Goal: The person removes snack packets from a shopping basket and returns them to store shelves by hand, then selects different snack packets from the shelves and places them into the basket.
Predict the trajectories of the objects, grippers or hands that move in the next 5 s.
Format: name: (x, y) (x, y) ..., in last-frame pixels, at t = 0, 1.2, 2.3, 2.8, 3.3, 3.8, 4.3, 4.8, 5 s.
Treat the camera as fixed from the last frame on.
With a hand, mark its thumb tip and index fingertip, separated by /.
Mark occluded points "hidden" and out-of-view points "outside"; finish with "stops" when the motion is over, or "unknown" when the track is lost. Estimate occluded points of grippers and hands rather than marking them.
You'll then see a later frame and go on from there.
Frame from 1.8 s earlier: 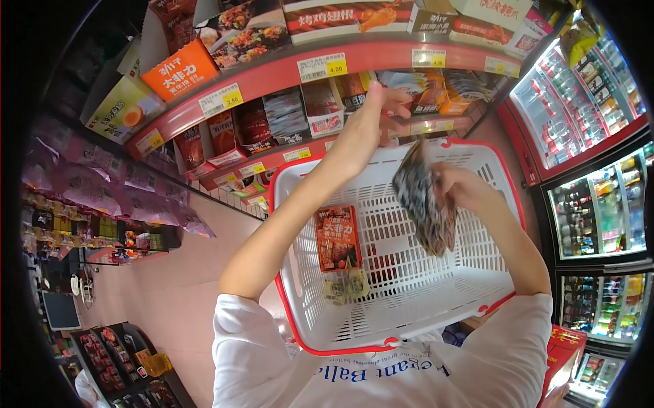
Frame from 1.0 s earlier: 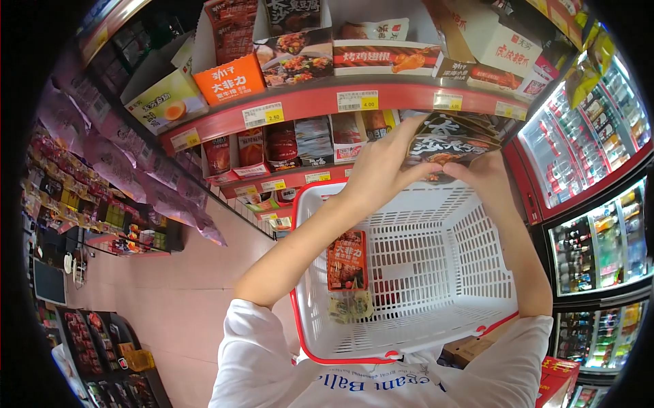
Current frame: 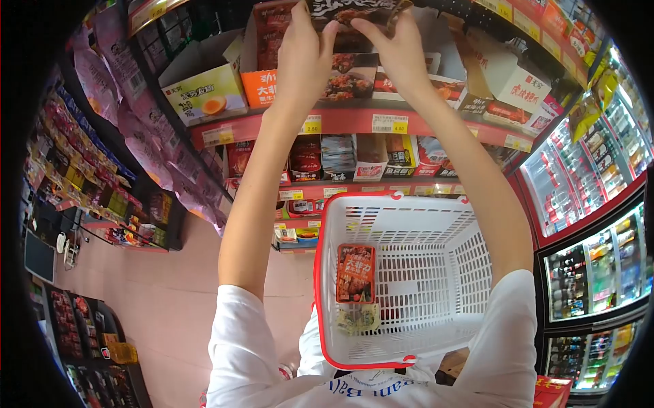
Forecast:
black stinky tofu snack packets: (356, 12) (346, 28) stops
orange-red vegetarian steak packets: (356, 273) (356, 273) (356, 275) (361, 269) (405, 246) (385, 233) (336, 136) (269, 57) (270, 47)
left hand: (330, 33)/(300, 8) (413, 134)/(420, 133) outside (423, 339)/(437, 311) (392, 266)/(349, 200) (374, 251)/(350, 220) (324, 121)/(293, 105) (258, 64)/(240, 47) (258, 59)/(228, 41)
right hand: (355, 19)/outside (518, 233)/(538, 233) (366, 265)/(372, 252) (367, 274)/(367, 253) (416, 234)/(413, 201) (399, 241)/(411, 199) (371, 128)/(365, 95) (305, 49)/(285, 30) (299, 42)/(303, 21)

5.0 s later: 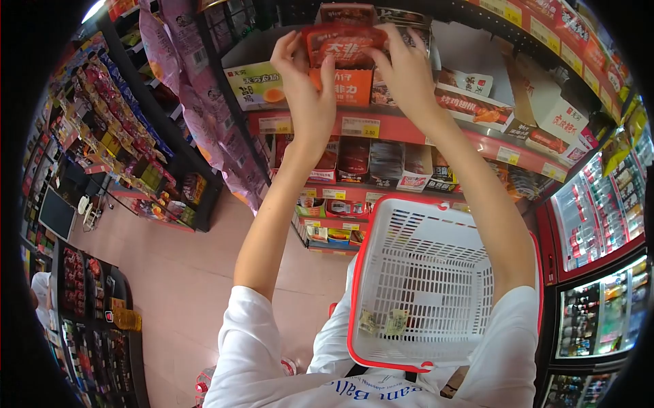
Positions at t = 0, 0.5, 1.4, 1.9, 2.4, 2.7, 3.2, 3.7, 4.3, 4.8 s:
small pale green snack packets: (383, 322) (383, 322) (383, 322) (383, 322) (373, 322) (374, 323) (377, 324) (396, 327) (437, 311) (500, 225)
white shopping basket with red rim: (436, 289) (436, 289) (440, 292) (442, 296) (445, 297) (449, 296) (433, 299) stops
left hand: (330, 57)/(303, 35) (350, 56)/(320, 20) (392, 67)/(395, 59) (421, 313)/(419, 300) (379, 331)/(382, 323) (368, 326)/(372, 314) (368, 335)/(365, 318) (384, 332)/(382, 325) (423, 304)/(418, 299) (505, 221)/(498, 214)
right hand: (368, 48)/(374, 28) (371, 54)/(383, 18) (478, 232)/(477, 227) (474, 236)/(475, 227) (476, 242)/(475, 232) (479, 241)/(478, 233) (426, 320)/(413, 313) (409, 337)/(405, 317) (431, 317)/(432, 307) (511, 219)/(501, 219)

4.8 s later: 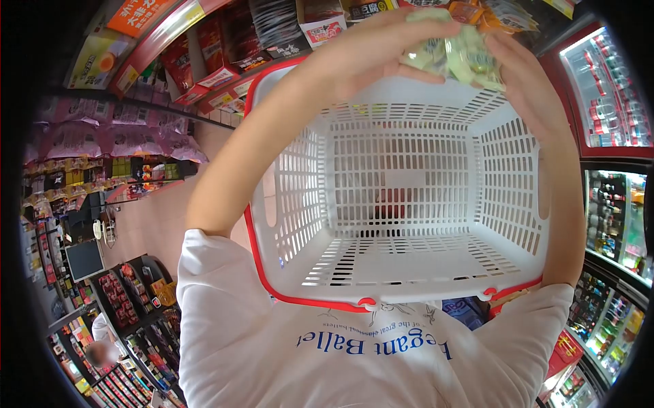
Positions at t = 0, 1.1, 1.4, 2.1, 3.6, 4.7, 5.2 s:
small pale green snack packets: (453, 51) (94, 47) hidden hidden hidden hidden hidden
white shopping basket with red rim: (405, 181) (415, 176) (419, 174) (419, 177) (409, 189) (413, 178) (413, 178)
right hand: (483, 45)/(466, 48) (491, 92)/(490, 62) (506, 98)/(510, 69) (500, 102)/(506, 69) (448, 95)/(440, 65) (514, 33)/(534, 28) (517, 33)/(530, 20)

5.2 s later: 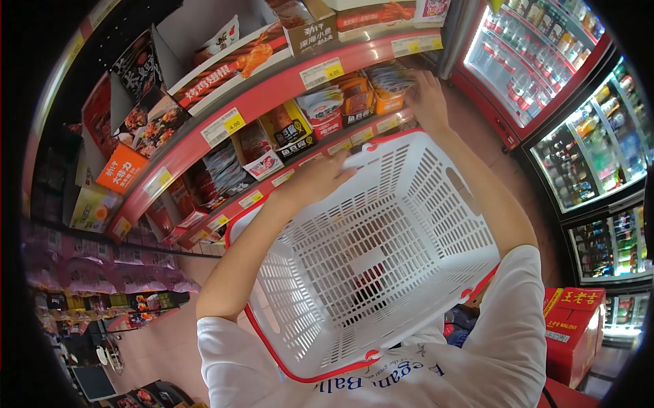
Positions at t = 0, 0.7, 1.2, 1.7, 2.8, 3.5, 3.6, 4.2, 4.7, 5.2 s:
orange and white konjac snack packets: (391, 85) (389, 83) (391, 82) (392, 89) (376, 119) (373, 149) (371, 159) (351, 139) (333, 195) (353, 233)
left hand: (354, 171)/(345, 158) (349, 162)/(342, 161) (354, 162)/(348, 158) (357, 167)/(350, 156) (364, 158)/(334, 120) (350, 157)/(344, 119) (363, 180)/(365, 143) (350, 163)/(348, 139) (335, 177)/(293, 193) (322, 229)/(303, 220)
right hand: (405, 95)/(410, 76) (399, 95)/(400, 77) (402, 89)/(407, 78) (409, 86)/(415, 78) (388, 110)/(395, 105) (390, 132)/(389, 110) (384, 141)/(377, 117) (359, 132)/(350, 112) (344, 188)/(327, 163) (356, 231)/(328, 206)

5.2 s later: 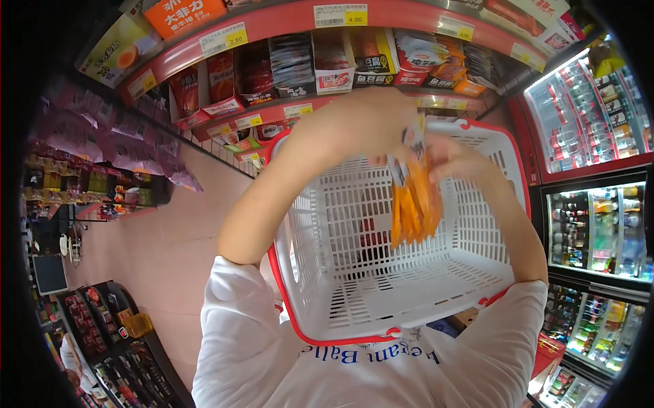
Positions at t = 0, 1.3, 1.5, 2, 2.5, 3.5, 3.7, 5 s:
orange and white konjac snack packets: (413, 186) (331, 212) stops
orange fish tofu snack packets: (451, 61) (451, 61) (451, 61) (451, 61) (451, 61) (451, 68) (454, 67) (423, 196)
left hand: (414, 164)/(391, 147) (434, 140)/(450, 117) (427, 134)/(444, 124) (434, 129)/(449, 119) (430, 124)/(443, 113) (431, 126)/(445, 116) (431, 127)/(445, 116) (421, 123)/(424, 116)
right hand: (424, 183)/(399, 148) (373, 258)/(365, 240) (454, 161)/(441, 160) (467, 66)/(482, 51) (453, 78)/(462, 54) (457, 77)/(460, 61) (461, 73)/(464, 59) (431, 195)/(409, 161)

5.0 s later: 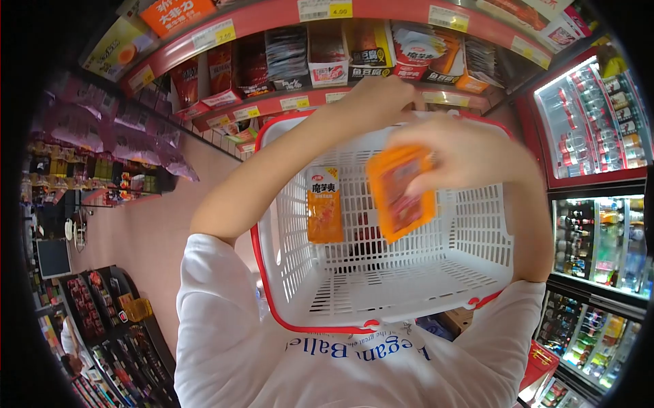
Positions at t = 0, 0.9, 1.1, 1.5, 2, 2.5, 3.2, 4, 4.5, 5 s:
orange fish tofu snack packets: (403, 191) (341, 252) (337, 254) stops
red and white konjac snack packets: (418, 46) (418, 46) (418, 46) (418, 46) (418, 46) (418, 46) (418, 46) (418, 48) (434, 65) (449, 63)
right hand: (413, 190)/(392, 153) (345, 257)/(342, 245) (343, 254)/(340, 248) (351, 257)/(363, 254) (401, 143)/(401, 138) (439, 66)/(445, 43) (437, 65)/(438, 46) (425, 59)/(429, 43) (441, 71)/(450, 50) (473, 71)/(478, 57)

